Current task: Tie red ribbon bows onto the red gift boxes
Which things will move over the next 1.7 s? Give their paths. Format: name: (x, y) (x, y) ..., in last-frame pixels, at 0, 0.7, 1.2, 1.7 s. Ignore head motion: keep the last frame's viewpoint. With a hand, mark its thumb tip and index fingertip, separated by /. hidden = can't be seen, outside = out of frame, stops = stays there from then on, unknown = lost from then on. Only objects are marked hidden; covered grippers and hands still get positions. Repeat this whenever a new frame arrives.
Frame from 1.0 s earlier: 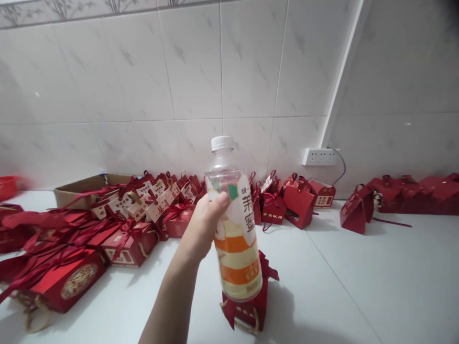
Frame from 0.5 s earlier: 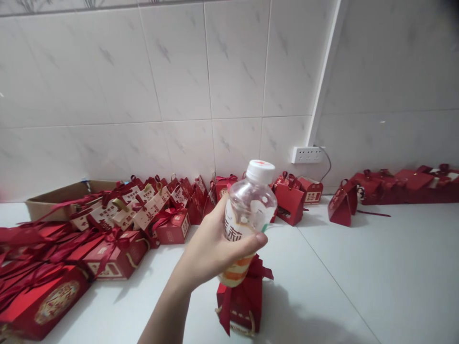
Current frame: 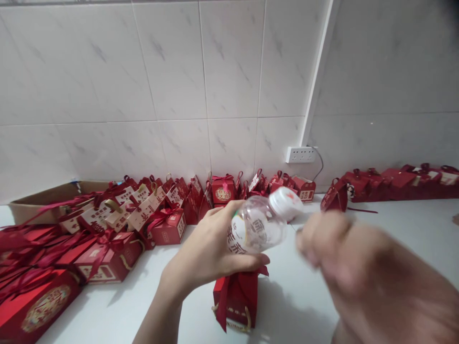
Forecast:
clear plastic drink bottle with orange label: (252, 227) (257, 256) (265, 314) (274, 268)
left hand: (262, 255)/(253, 206) (271, 293)/(260, 240) outside/(281, 306) (286, 307)/(268, 251)
right hand: (393, 292)/(311, 247) (302, 221)/(332, 260) (336, 342)/(313, 304) (312, 233)/(330, 258)

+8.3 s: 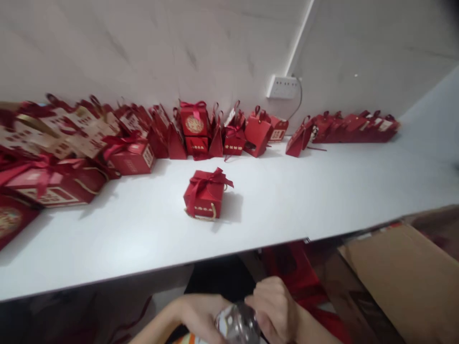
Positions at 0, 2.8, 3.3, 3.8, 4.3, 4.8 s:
red gift box with ribbon bow and gold cord: (205, 195) (205, 195) (205, 195) (205, 195) (210, 208) (213, 216)
left hand: outside (259, 290)/(260, 291) unknown

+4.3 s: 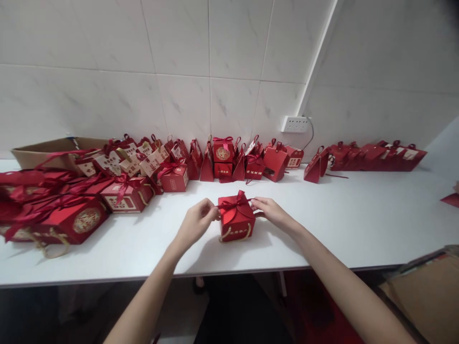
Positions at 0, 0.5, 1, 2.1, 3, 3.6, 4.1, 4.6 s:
red gift box with ribbon bow and gold cord: (236, 217) (241, 220) (261, 247) (239, 228) (237, 245) (237, 247) (239, 247) (239, 252)
left hand: (216, 209)/(214, 214) (184, 177)/(185, 182) (235, 151)/(233, 143) (241, 213)/(236, 211) (224, 234)/(209, 243) (215, 242)/(204, 250) (220, 232)/(205, 242) (220, 245)/(219, 242)
right hand: (250, 200)/(254, 209) (303, 175)/(309, 192) (267, 151)/(264, 136) (251, 220)/(263, 225) (256, 229)/(265, 245) (261, 234)/(268, 242) (257, 231)/(256, 238) (236, 228)/(230, 228)

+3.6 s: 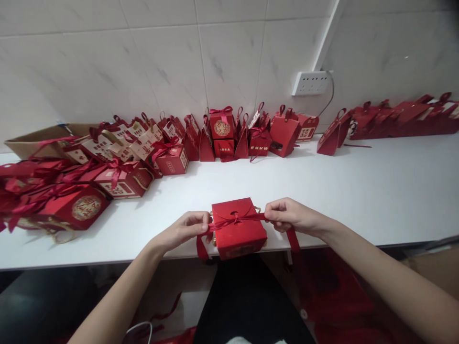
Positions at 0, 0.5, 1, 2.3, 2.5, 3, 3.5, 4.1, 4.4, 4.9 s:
red gift box with ribbon bow and gold cord: (238, 228) (239, 230) (239, 235) (240, 236) (241, 238) (244, 239) (242, 240) (242, 232) stops
left hand: (211, 226)/(201, 234) (215, 216)/(200, 227) (216, 230)/(216, 226) (226, 207)/(227, 211) (235, 216)/(234, 221) (237, 208)/(243, 222) (236, 207)/(241, 223) (225, 224)/(227, 231) (223, 219)/(225, 229) (220, 217)/(216, 233)
right hand: (263, 216)/(272, 223) (257, 214)/(257, 221) (234, 211)/(227, 211) (235, 207)/(233, 207) (235, 207)/(235, 208) (240, 204)/(241, 205) (247, 218)/(244, 221) (253, 222)/(246, 227) (263, 223)/(257, 232) (275, 224)/(276, 228)

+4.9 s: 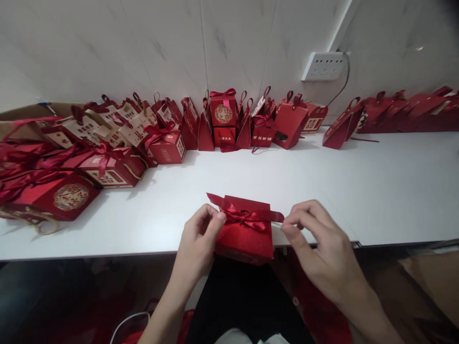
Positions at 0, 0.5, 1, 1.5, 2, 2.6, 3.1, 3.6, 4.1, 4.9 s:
left hand: (221, 213)/(216, 230) (228, 223)/(218, 237) (225, 225)/(214, 238) (214, 219)/(215, 229) (224, 194)/(224, 202) (214, 190)/(215, 195) (237, 194)/(228, 203) (227, 192)/(222, 199) (227, 225)/(216, 245) (233, 249)/(211, 218)
right hand: (284, 223)/(283, 228) (259, 218)/(265, 231) (267, 217)/(276, 231) (282, 211)/(269, 224) (266, 199)/(263, 203) (277, 200)/(285, 206) (238, 191)/(238, 181) (238, 190)/(240, 191) (268, 217)/(278, 236) (291, 197)/(279, 213)

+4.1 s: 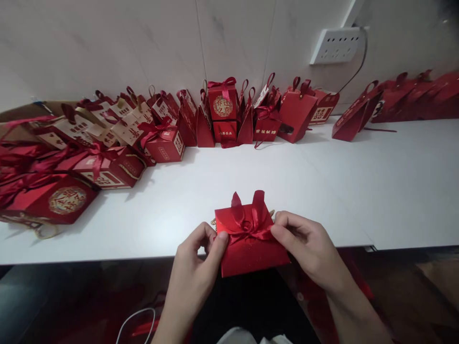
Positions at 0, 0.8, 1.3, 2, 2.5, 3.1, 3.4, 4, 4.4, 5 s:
red gift box with ribbon bow and gold cord: (250, 240) (246, 237) (246, 237) (240, 226) (239, 229) (274, 255) (291, 261) (278, 260) (293, 269) (313, 271)
left hand: (226, 232)/(215, 254) (233, 260)/(209, 224) (185, 212)/(178, 196) (205, 225)/(207, 234) (228, 274)/(220, 294) (235, 240)/(224, 250) (248, 289)/(224, 298) (256, 309)/(246, 323) (210, 248)/(215, 245) unknown
right hand: (272, 226)/(284, 245) (298, 200)/(284, 218) (313, 245)/(282, 247) (257, 256)/(274, 204) (248, 257)/(270, 200) (283, 277)/(339, 233) (294, 279)/(366, 244) (291, 290)/(368, 265) (306, 295)/(424, 319) (308, 298)/(415, 296)

